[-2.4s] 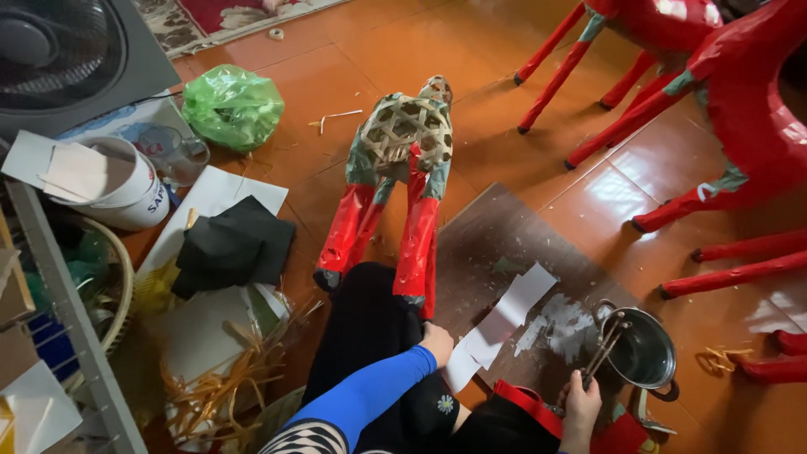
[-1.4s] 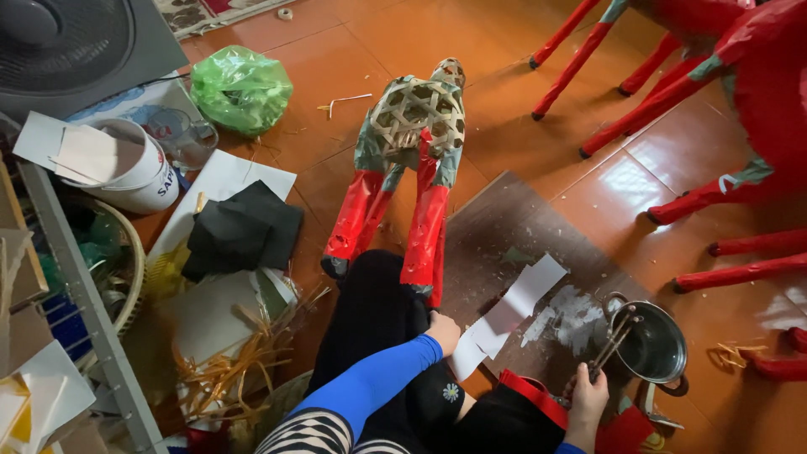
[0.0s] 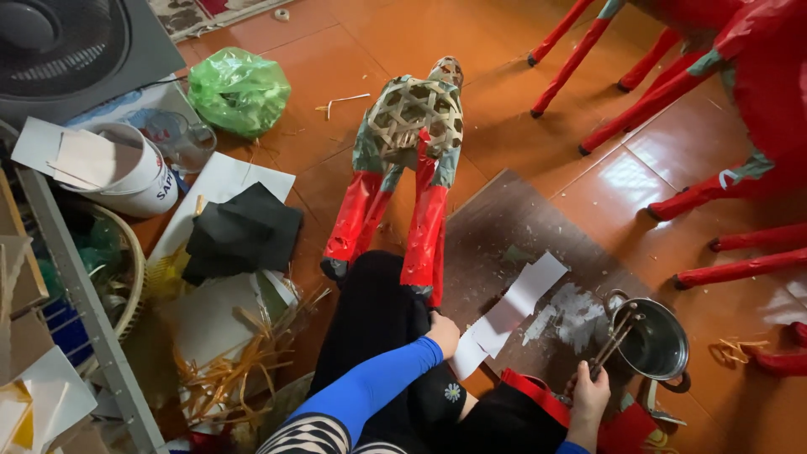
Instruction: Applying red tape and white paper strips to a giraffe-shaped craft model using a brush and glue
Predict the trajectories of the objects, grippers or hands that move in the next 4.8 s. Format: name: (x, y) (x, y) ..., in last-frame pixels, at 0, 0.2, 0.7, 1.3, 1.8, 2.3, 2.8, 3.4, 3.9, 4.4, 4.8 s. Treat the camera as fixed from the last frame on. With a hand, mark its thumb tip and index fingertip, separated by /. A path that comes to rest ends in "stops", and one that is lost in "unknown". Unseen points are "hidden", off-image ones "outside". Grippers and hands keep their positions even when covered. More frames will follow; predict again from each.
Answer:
wooden stick glue brush: (612, 342) (611, 343) (619, 348) (619, 343) (599, 337) (627, 351) (618, 347) (587, 340) (584, 331) (586, 335) (587, 338)
white paper strip: (507, 313) (507, 313) (507, 313) (507, 313) (507, 313) (507, 313) (507, 313) (492, 322) stops
left hand: (451, 335)/(447, 328) (451, 338)/(447, 329) (458, 330)/(455, 326) (454, 329)/(452, 326) (452, 335)/(451, 332) (452, 335)/(450, 334) (450, 333)/(450, 330) (460, 336)/(457, 312) (455, 321)/(458, 317) stops
right hand: (586, 361)/(585, 362) (585, 362)/(584, 363) (605, 370)/(600, 371) (612, 352)/(620, 356) (588, 364)/(588, 361) (613, 377)/(604, 379) (606, 376)/(603, 375) (585, 369)/(580, 369) (571, 358)/(569, 352) (571, 361)/(568, 356) (576, 363)/(570, 359)

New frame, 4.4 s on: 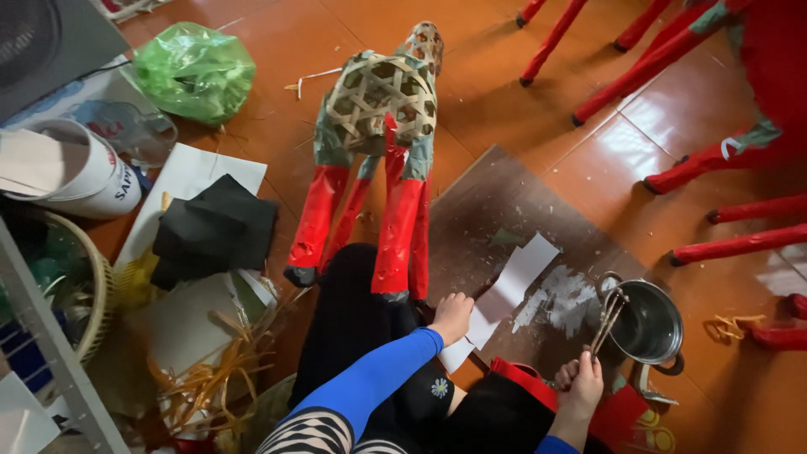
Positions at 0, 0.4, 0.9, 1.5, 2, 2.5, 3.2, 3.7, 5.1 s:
wooden stick glue brush: (605, 324) (606, 326) (607, 325) (605, 326) (606, 326) (609, 324) (609, 328) (611, 326) (630, 327)
right hand: (589, 351)/(586, 345) (594, 352)/(587, 347) (590, 349)/(586, 345) (584, 347)/(581, 343) (585, 346)/(581, 341) (587, 346)/(582, 341) (587, 347)/(583, 342) (587, 345)/(584, 340) (629, 342)/(634, 344)

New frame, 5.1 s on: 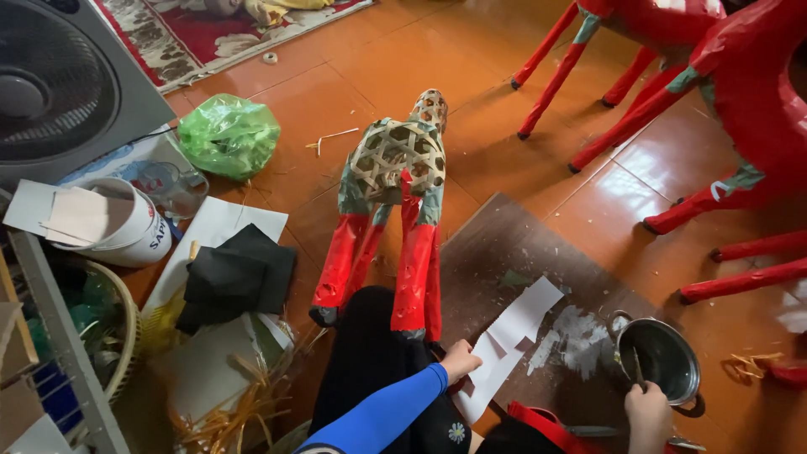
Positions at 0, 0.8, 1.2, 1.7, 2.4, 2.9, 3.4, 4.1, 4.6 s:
wooden stick glue brush: (637, 370) (621, 370) (615, 362) (617, 365) (616, 364) stops
right hand: (637, 385)/(643, 388) (625, 395)/(610, 386) (610, 389)/(600, 380) (610, 388)/(600, 378) (612, 387)/(600, 382) (613, 384)/(602, 380) (607, 382)/(598, 378) stops

